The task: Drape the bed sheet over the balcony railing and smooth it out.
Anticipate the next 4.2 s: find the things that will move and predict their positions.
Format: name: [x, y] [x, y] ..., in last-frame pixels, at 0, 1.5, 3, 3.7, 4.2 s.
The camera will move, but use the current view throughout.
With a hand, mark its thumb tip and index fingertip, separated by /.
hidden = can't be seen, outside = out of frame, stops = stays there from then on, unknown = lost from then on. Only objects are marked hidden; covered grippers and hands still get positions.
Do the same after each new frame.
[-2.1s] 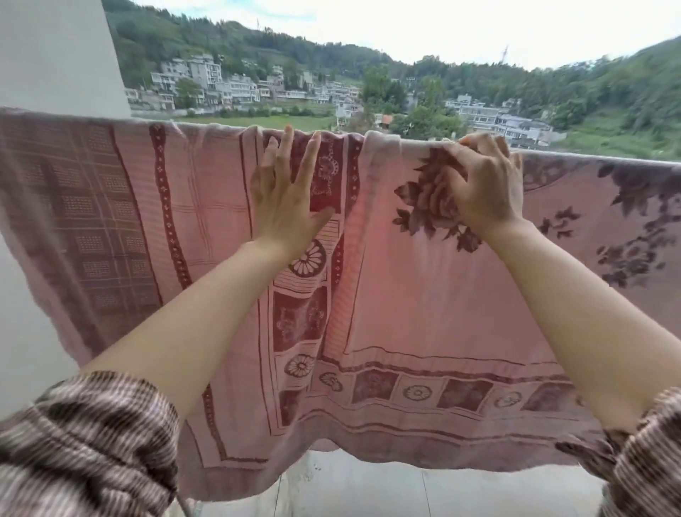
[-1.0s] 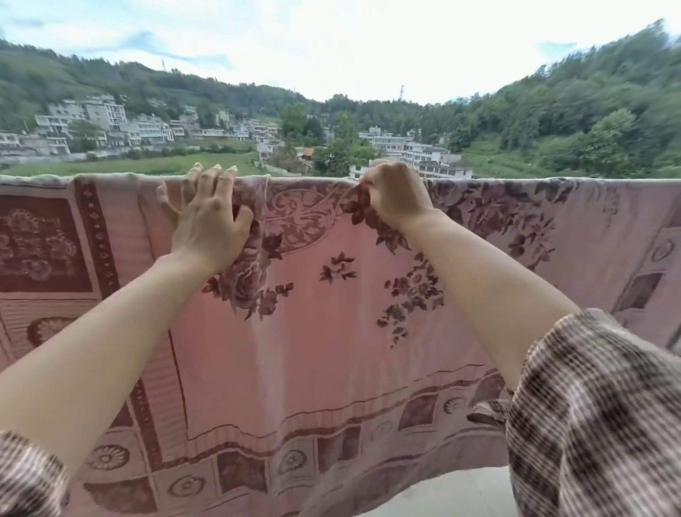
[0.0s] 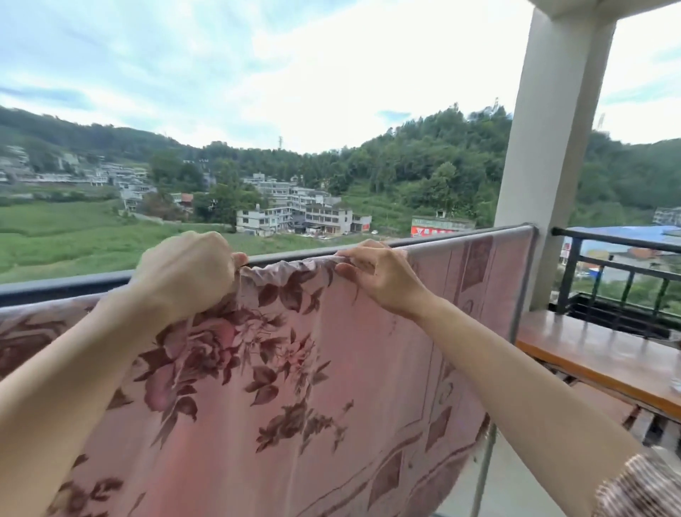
pink floral bed sheet: [287, 378] [507, 279] [571, 252] [551, 274] [528, 293]
left hand: [241, 247]/[212, 279] [510, 222]/[504, 228] [551, 226]/[551, 232] [544, 269]/[555, 270] [540, 323]/[539, 323]
right hand: [336, 261]/[334, 256] [514, 221]/[520, 227] [534, 215]/[532, 216] [515, 263]/[514, 265] [507, 307]/[510, 302]

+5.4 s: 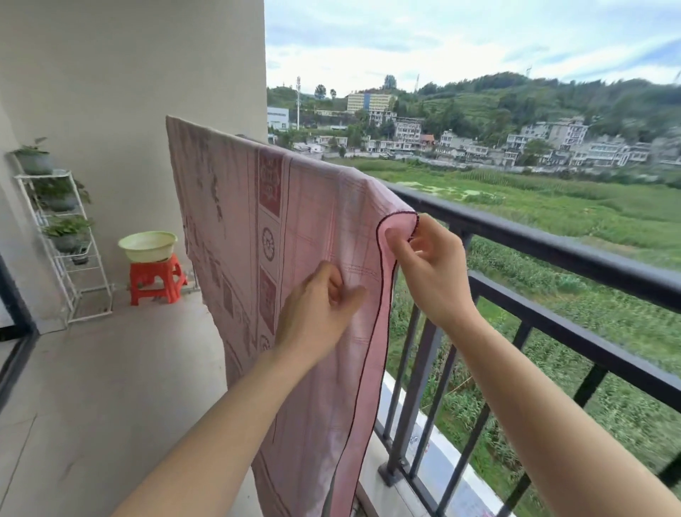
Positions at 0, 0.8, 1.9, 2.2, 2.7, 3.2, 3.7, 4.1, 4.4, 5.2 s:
pink floral bed sheet: [293, 288] [221, 209] [204, 193] [204, 179] [186, 156] [166, 145] [161, 141] [164, 137] [169, 135] [165, 141]
left hand: [362, 288]/[342, 294] [295, 145]/[304, 167] [252, 138]/[265, 140] [228, 135]/[240, 136] [202, 123]/[216, 131] [176, 125]/[179, 121] [155, 133]/[158, 134] [153, 126]/[157, 129] [164, 125]/[170, 132] [171, 133]/[179, 134]
right hand: [390, 228]/[400, 247] [320, 167]/[339, 183] [257, 142]/[262, 148] [237, 141]/[242, 148] [209, 134]/[217, 137] [178, 120]/[184, 118] [168, 125]/[171, 120] [167, 119]/[169, 115] stops

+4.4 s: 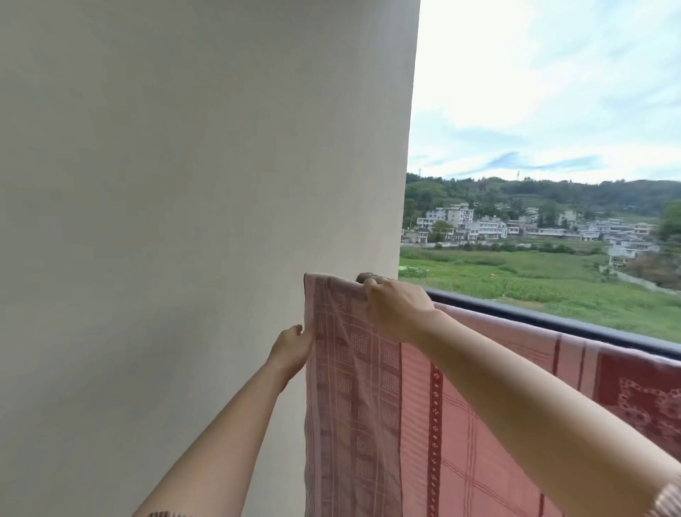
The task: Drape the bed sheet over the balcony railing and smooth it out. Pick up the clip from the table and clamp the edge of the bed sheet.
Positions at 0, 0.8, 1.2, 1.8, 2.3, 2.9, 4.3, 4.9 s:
pink floral bed sheet: [463, 410] [387, 415] [383, 400] [380, 409] [407, 414] outside stops
left hand: [317, 315]/[316, 331] [309, 328]/[328, 326] [312, 353]/[326, 360] [307, 395]/[317, 402] [307, 403]/[313, 422] [373, 438]/[363, 411] unknown
right hand: [374, 296]/[366, 288] [320, 275]/[319, 285] [310, 267]/[308, 274] [302, 270]/[313, 281] [298, 275]/[309, 277] [432, 458]/[423, 428] unknown

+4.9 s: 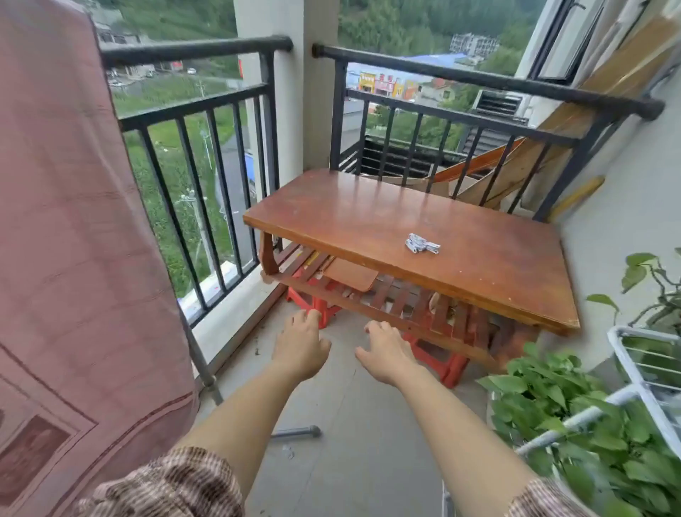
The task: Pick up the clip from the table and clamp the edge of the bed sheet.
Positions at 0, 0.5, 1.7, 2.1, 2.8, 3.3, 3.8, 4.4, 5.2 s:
pink floral bed sheet: [80, 288] [80, 288] [80, 288] [80, 288] [80, 288] outside outside outside [280, 313]
white plastic clip: hidden [416, 225] [405, 229] [348, 204] [183, 172] [176, 163] [177, 162] [147, 166] [142, 171]
left hand: [321, 336]/[317, 319] [386, 250]/[381, 244] [387, 249]/[378, 243] [325, 223]/[314, 217] [176, 187]/[163, 163] [110, 147]/[105, 133] [94, 107]/[116, 115] [114, 144]/[113, 150] [208, 165]/[207, 168]
right hand: [358, 346]/[366, 331] [409, 259]/[413, 256] [403, 240]/[408, 241] [345, 212]/[348, 212] [185, 181]/[186, 184] [186, 172]/[175, 172] [187, 170]/[180, 171] [156, 168]/[152, 171] [225, 208]/[223, 206]

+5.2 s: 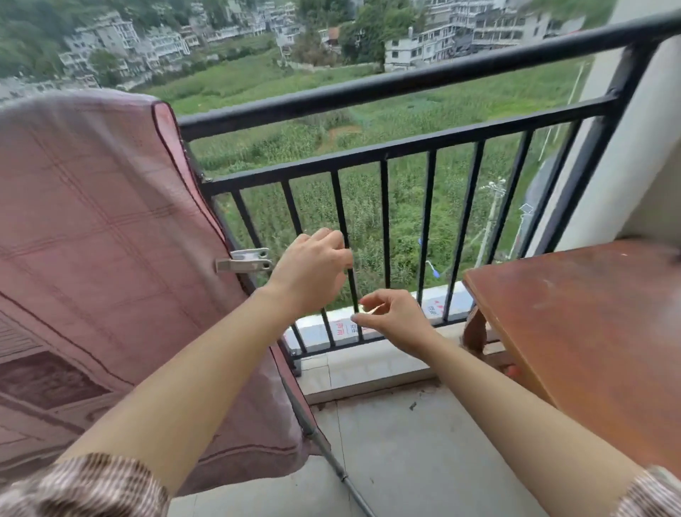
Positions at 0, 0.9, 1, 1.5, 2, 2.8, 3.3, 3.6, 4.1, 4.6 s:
pink floral bed sheet: [122, 293] [122, 293] [122, 293] [122, 293] [122, 293] [182, 321] [201, 326] [220, 325] [227, 329] [229, 326]
white plastic clip: outside outside outside outside outside [325, 369] [301, 371] [321, 376] [332, 383] [320, 387]
left hand: [342, 263]/[349, 262] outside outside outside outside/[594, 486] [272, 403]/[280, 391] [289, 401]/[289, 398] [302, 388]/[297, 393] [282, 399]/[297, 387] [307, 378]/[310, 365]
right hand: [350, 317]/[359, 307] outside outside outside outside [323, 369]/[319, 376] [300, 370]/[293, 376] [317, 375]/[311, 383] [329, 394]/[328, 391] [324, 388]/[332, 387]

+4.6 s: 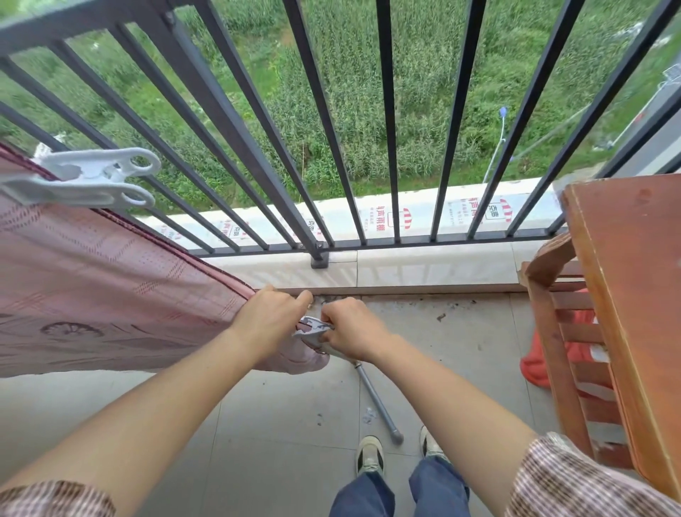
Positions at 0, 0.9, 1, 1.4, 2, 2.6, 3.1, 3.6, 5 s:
pink floral bed sheet: [106, 288] [295, 325] stops
white plastic clip: outside outside outside outside outside outside [488, 462] [21, 426] outside
left hand: [297, 316]/[301, 300] [336, 327]/[349, 317] [377, 347]/[388, 333] outside outside outside [416, 457]/[409, 425] outside/[10, 436] outside
right hand: [318, 330]/[330, 327] [371, 354]/[387, 338] [416, 370]/[429, 358] outside outside outside [487, 471]/[516, 508] outside/[45, 431] outside

